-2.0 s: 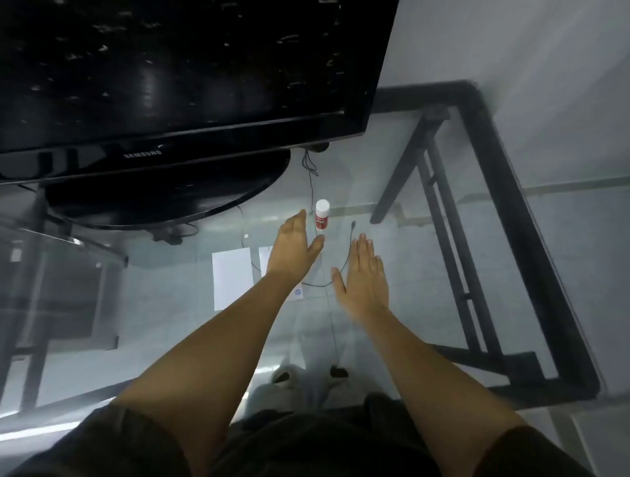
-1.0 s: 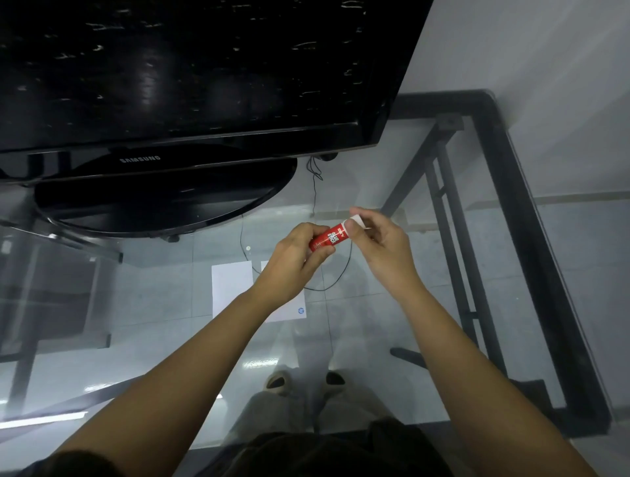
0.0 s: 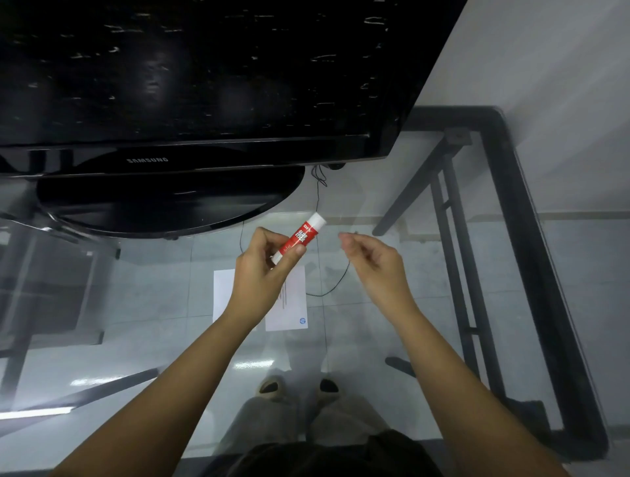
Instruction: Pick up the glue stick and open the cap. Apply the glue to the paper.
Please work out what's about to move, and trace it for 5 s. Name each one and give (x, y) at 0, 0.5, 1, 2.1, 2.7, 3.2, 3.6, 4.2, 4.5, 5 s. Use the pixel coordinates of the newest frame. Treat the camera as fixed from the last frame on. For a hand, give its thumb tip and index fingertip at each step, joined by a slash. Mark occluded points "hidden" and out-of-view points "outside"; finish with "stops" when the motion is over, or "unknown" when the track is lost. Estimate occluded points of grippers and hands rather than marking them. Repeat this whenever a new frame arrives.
red and white glue stick: (299, 239) (323, 241) (324, 258) (316, 253) (288, 258) (246, 306) (241, 292) (260, 306) (258, 267) (265, 293)
left hand: (302, 246)/(288, 241) (292, 246)/(300, 254) (285, 264)/(299, 268) (294, 286)/(286, 272) (262, 278)/(268, 259) (220, 297)/(232, 299) (257, 300)/(251, 288) (271, 318)/(267, 305) (270, 282)/(264, 271) (276, 307)/(271, 295)
right hand: (340, 238)/(336, 233) (333, 228)/(322, 234) (340, 242)/(324, 250) (330, 242)/(322, 229) (295, 261)/(289, 243) (291, 319)/(297, 283) (289, 319)/(298, 281) stops

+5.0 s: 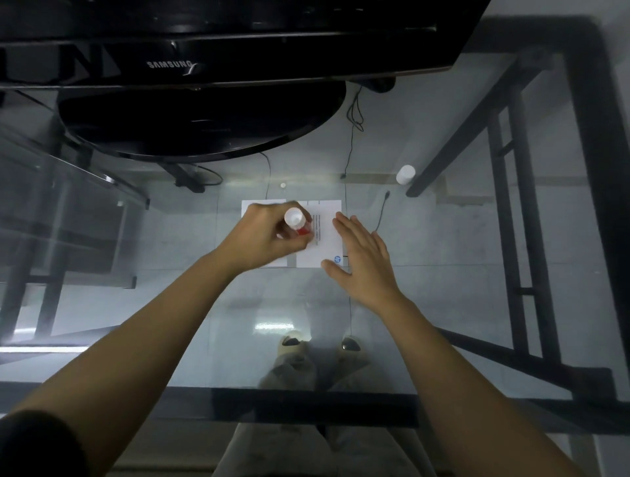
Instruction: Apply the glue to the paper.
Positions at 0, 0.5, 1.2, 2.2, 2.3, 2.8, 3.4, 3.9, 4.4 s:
red and white glue stick: (298, 223) (300, 241) (311, 238) (321, 226) (323, 236) (325, 237) (300, 178) (330, 143) (360, 148)
left hand: (310, 238)/(306, 225) (311, 254)/(308, 243) (318, 253)/(317, 240) (332, 244)/(328, 230) (331, 247)/(329, 234) (336, 253)/(334, 239) (310, 179)/(306, 172) (333, 158)/(326, 137) (361, 165)/(359, 134)
right hand: (323, 256)/(337, 214) (322, 258)/(354, 209) stops

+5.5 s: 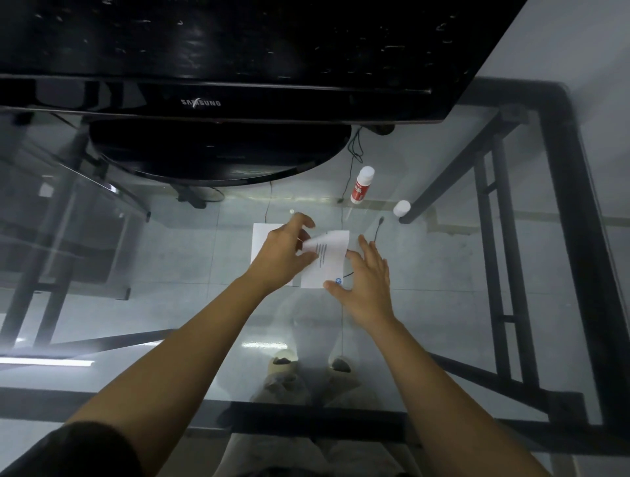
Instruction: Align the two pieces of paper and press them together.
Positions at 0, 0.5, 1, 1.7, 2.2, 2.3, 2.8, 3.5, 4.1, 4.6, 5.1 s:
white paper with printed text and blue logo: (325, 260) (335, 257) (396, 265) (402, 278) (348, 289) (344, 300) (342, 276) (337, 263) stops
blank white paper: (264, 239) (264, 239) (319, 263) (333, 239) (333, 239) (333, 239) (333, 239) hidden hidden hidden hidden
left hand: (316, 253)/(310, 224) (309, 249)/(302, 226) (304, 273)/(307, 259) (314, 239)/(321, 240) (323, 256)/(323, 265) (321, 262)/(324, 267) (314, 249)/(312, 250) (312, 240)/(301, 236) (313, 241)/(299, 234) stops
right hand: (325, 277)/(345, 246) (351, 257)/(351, 256) (407, 266)/(410, 259) (393, 280)/(396, 277) (350, 278)/(361, 264) (372, 261)/(380, 250) (356, 243)/(359, 243) (355, 236)/(357, 240) (356, 237)/(357, 241) (352, 235)/(359, 238) (346, 263)/(339, 240)

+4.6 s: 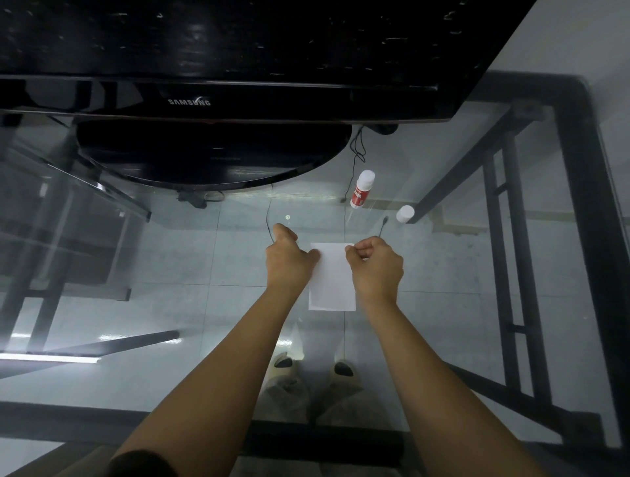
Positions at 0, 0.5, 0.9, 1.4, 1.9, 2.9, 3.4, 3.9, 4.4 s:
left hand: (314, 248)/(293, 237) (313, 249)/(293, 238) (313, 247)/(309, 240) (324, 306)/(325, 257) (313, 289)/(317, 254) (318, 284)/(315, 250) stops
right hand: (351, 243)/(359, 245) (345, 273)/(338, 248) (342, 281)/(340, 247) (342, 278)/(341, 244) (342, 279)/(340, 245) (346, 323)/(344, 281) (338, 313)/(341, 270) (331, 292)/(334, 252) (349, 280)/(346, 244)

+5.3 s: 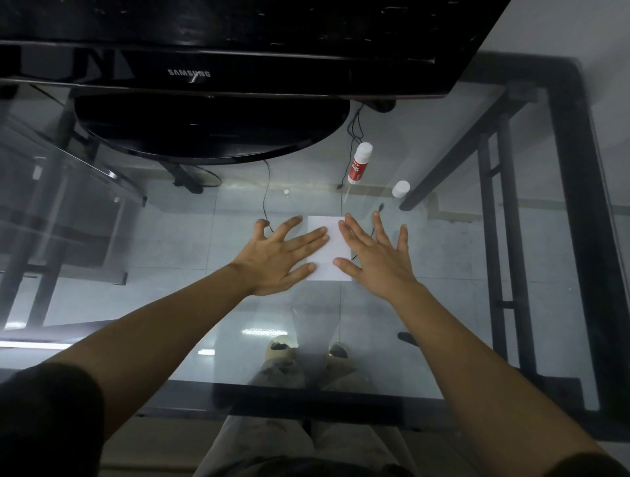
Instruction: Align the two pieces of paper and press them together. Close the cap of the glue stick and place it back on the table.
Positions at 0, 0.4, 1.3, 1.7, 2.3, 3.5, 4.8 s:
red and white glue stick: (358, 164) (358, 164) (358, 164) (358, 164) (358, 164) (369, 136) (415, 68)
left hand: (313, 263)/(323, 230) (302, 272)/(321, 248) (319, 259)/(315, 225) (319, 259)/(315, 225) (317, 256)/(313, 224) (361, 157)/(349, 139) (348, 59)/(376, 178)
right hand: (335, 257)/(344, 216) (335, 256)/(344, 216) (343, 264)/(352, 228) (340, 254)/(346, 217) (347, 249)/(356, 216) (397, 206)/(397, 191) outside/(430, 16)

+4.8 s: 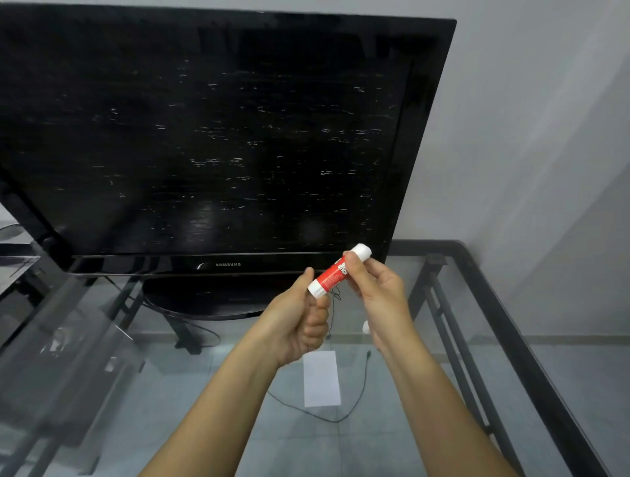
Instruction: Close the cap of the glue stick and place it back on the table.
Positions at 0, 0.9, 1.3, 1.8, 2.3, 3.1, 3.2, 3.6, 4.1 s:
red and white glue stick: (338, 271) (336, 264) (340, 267) (329, 268) (315, 270) (330, 286) (331, 287) (339, 287) (356, 334)
white glue stick cap: (366, 328) (366, 328) (366, 328) (366, 328) (355, 298) (357, 271) (356, 271) (360, 274) (361, 325)
left hand: (317, 268)/(330, 307) (317, 270)/(310, 302) (336, 293)/(322, 269) (323, 288)/(314, 274) (310, 286)/(301, 275) (323, 303)/(316, 283) (324, 305)/(315, 286) (328, 300)/(321, 278) (294, 357)/(283, 336)
right hand: (350, 256)/(342, 255) (352, 251)/(339, 246) (353, 255)/(341, 256) (368, 314)/(369, 298) (357, 298)/(359, 288) (358, 278)/(355, 255) (357, 277)/(355, 255) (345, 284)/(344, 278) (354, 334)/(357, 331)

